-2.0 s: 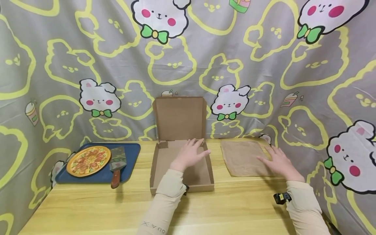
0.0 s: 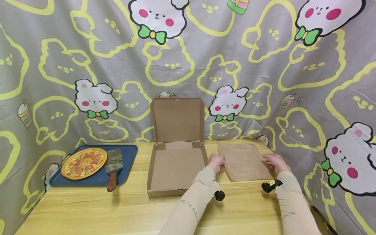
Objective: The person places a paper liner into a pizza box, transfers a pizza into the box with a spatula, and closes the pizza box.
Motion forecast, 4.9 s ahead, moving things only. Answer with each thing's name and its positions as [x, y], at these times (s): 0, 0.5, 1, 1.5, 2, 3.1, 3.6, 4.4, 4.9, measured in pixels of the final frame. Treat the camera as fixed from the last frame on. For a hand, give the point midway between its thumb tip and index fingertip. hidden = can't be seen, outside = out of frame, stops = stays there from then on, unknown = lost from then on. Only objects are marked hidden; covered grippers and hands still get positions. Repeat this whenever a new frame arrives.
brown paper liner: [244, 162] [246, 163] [245, 160] [237, 155] [220, 151] [180, 160] [179, 163] [178, 166] [177, 168]
left hand: [224, 159] [225, 163] [224, 160] [217, 153] [200, 147] [159, 157] [155, 159] stops

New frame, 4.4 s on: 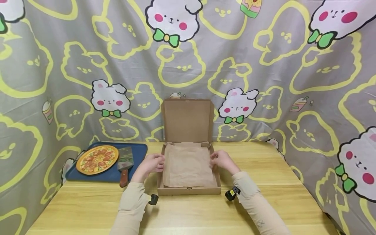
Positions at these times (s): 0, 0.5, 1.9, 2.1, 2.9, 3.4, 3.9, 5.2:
left hand: [164, 158] [164, 157] [179, 145] [178, 145] [175, 148] [183, 160] [186, 173] [174, 158]
right hand: [211, 162] [211, 161] [200, 178] [202, 183] [201, 169] [200, 153] [197, 153] [199, 147]

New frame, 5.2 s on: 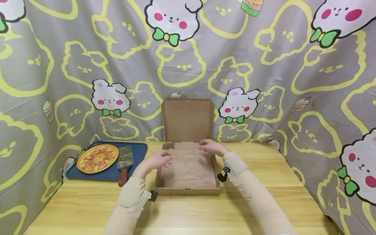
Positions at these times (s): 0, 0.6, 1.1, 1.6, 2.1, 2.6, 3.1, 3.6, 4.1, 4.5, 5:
metal spatula with wooden handle: [125, 164] [125, 164] [125, 164] [125, 164] [125, 164] [125, 164] [125, 164] [124, 164] [128, 163] [126, 160] [128, 156]
left hand: [173, 158] [159, 155] [131, 149] [105, 148] [89, 151] [77, 160] [78, 165] [84, 164] [87, 163] [95, 160] [116, 162]
right hand: [199, 147] [190, 152] [176, 154] [156, 161] [136, 167] [124, 178] [118, 186] [120, 182] [123, 182] [125, 180] [128, 175]

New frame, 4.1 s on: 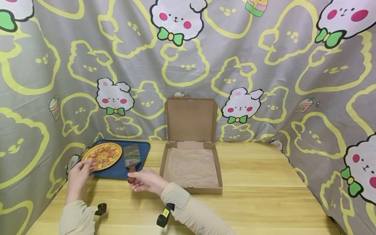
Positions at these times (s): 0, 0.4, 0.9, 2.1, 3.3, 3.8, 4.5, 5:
metal spatula with wooden handle: [132, 161] [131, 158] [133, 154] [123, 147] [137, 147] [140, 142] [150, 138] [155, 140]
left hand: [91, 161] [99, 158] [120, 160] [128, 154] [144, 151] [144, 150] [110, 144] [84, 155]
right hand: [127, 180] [128, 178] [131, 173] [146, 169] [159, 153] [161, 149] [171, 145] [176, 144]

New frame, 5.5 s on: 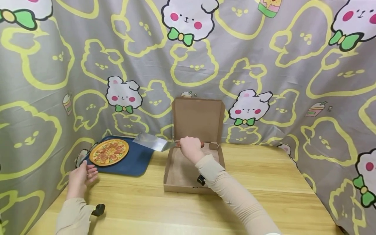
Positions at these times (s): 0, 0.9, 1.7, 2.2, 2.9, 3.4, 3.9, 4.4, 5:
metal spatula with wooden handle: [163, 145] [157, 151] [150, 155] [149, 155] [145, 153] [144, 152] [135, 153] [129, 155] [128, 155]
left hand: [87, 164] [91, 170] stops
right hand: [184, 147] [176, 149] [164, 151] [162, 151] [158, 145] [156, 141] [145, 149] [138, 155] [135, 156]

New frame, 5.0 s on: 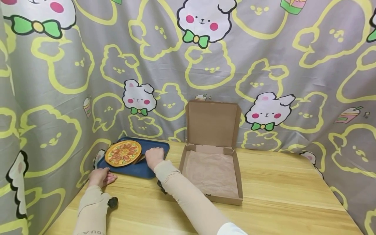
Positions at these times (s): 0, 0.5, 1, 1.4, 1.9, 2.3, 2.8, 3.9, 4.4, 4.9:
metal spatula with wooden handle: [142, 157] [143, 157] [143, 155] [147, 153] [156, 153] [164, 152] [182, 152] [215, 155] [230, 158] [242, 161]
round pizza: [123, 153] [124, 153] [124, 151] [126, 149] [135, 150] [143, 150] [161, 151] [191, 151] [206, 154] [216, 155]
left hand: [108, 172] [108, 172] [108, 172] [108, 172] [108, 171] [108, 171] [109, 171] [110, 167] [134, 152] [163, 150]
right hand: [149, 158] [150, 158] [153, 156] [159, 154] unknown

